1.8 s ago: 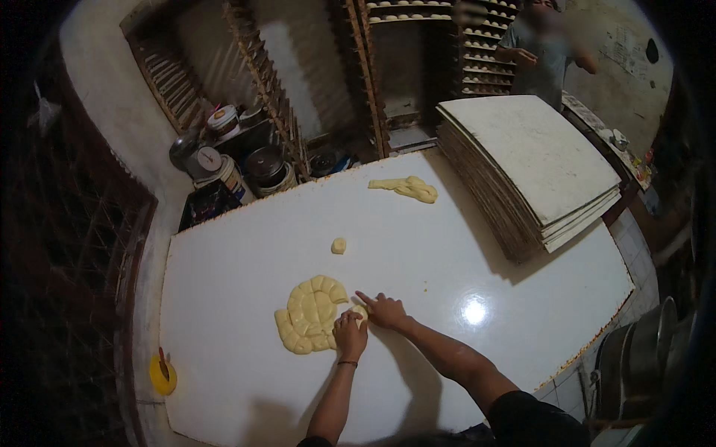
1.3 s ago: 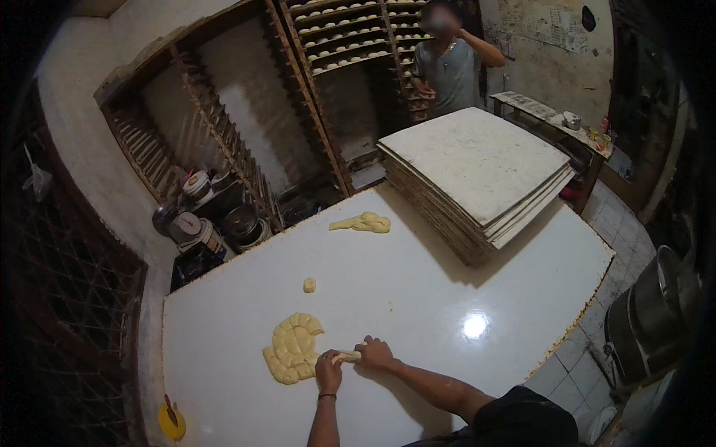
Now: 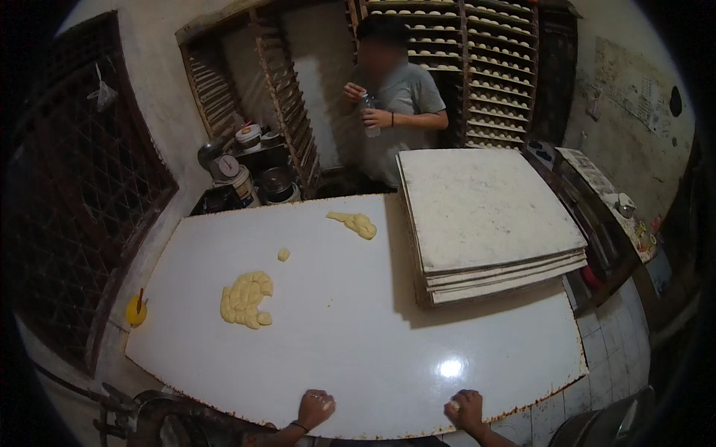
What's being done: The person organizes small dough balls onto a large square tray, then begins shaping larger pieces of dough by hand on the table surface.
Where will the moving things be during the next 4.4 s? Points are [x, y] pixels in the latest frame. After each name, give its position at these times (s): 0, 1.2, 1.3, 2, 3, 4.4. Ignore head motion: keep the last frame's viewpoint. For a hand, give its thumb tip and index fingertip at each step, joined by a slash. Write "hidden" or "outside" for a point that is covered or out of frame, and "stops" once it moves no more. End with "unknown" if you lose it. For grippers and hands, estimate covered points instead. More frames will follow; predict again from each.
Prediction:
left hand: [337, 402]/[335, 401] [335, 376]/[333, 377] [339, 374]/[338, 376] [329, 368]/[328, 369] [315, 368]/[314, 370] [300, 363]/[300, 364]
right hand: [447, 404]/[451, 400] [464, 372]/[464, 371] [462, 369]/[461, 369] [462, 371]/[461, 369] [452, 378]/[454, 378] [453, 382]/[454, 382]

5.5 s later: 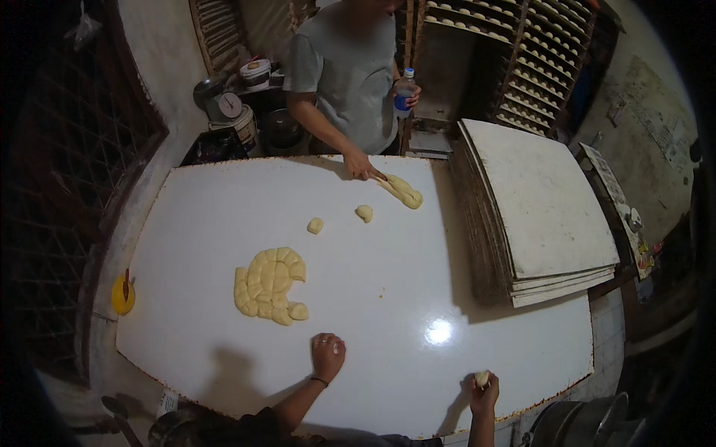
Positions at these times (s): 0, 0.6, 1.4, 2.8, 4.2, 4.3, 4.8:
small dough ball: [481, 379] [359, 312] stops
long twisted lump of dough: [403, 191] [403, 191] [404, 203] [422, 316] stops
left hand: [344, 345]/[342, 346] [337, 346]/[335, 341] [340, 351]/[334, 340] [413, 337]/[420, 332] [409, 344]/[418, 339] [408, 341]/[416, 337] [402, 344]/[411, 338]
right hand: [493, 373]/[485, 372] [368, 337]/[378, 316] [409, 214]/[414, 208] [413, 353]/[423, 342] [474, 407]/[479, 404] [486, 378]/[491, 376] [470, 397]/[474, 394]

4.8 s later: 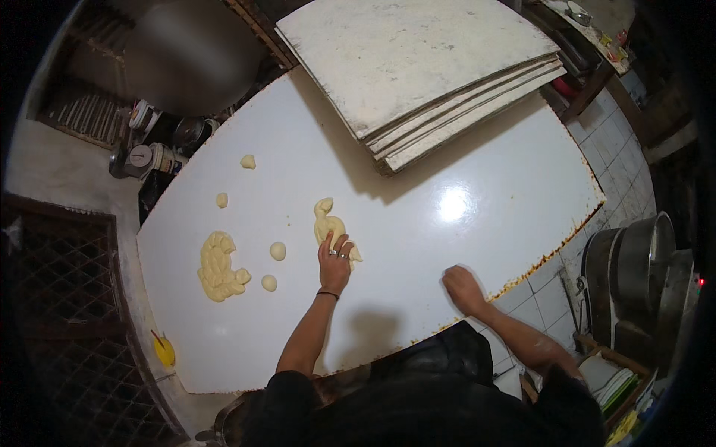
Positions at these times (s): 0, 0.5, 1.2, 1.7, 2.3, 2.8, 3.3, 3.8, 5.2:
small dough ball: [457, 268] [446, 258] [381, 249] [465, 274] hidden hidden hidden hidden hidden
left hand: [346, 254]/[350, 245] [350, 248]/[353, 234] [363, 256]/[366, 240] [365, 258]/[368, 244] [357, 261]/[361, 247] [353, 264]/[356, 251] [359, 261]/[357, 241] [353, 256]/[346, 240] [368, 274]/[364, 252]
right hand: [445, 283]/[446, 279] [443, 248]/[443, 246] [365, 252]/[368, 245] [447, 276]/[458, 283] [460, 235]/[462, 234] [435, 288]/[435, 283] [460, 249]/[461, 245] [396, 250]/[400, 254] [448, 258]/[453, 254]

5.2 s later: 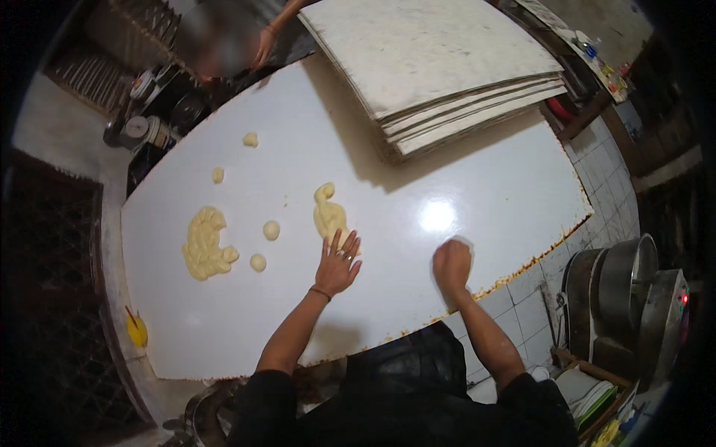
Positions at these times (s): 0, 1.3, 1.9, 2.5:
small dough ball: hidden hidden [422, 223] [290, 196]
left hand: [360, 263]/[358, 240] [365, 262]/[361, 239] [376, 265]/[373, 241] [331, 281]/[323, 267]
right hand: [441, 252]/[447, 248] [435, 255]/[437, 253] [427, 212]/[417, 208] [379, 234]/[386, 223]

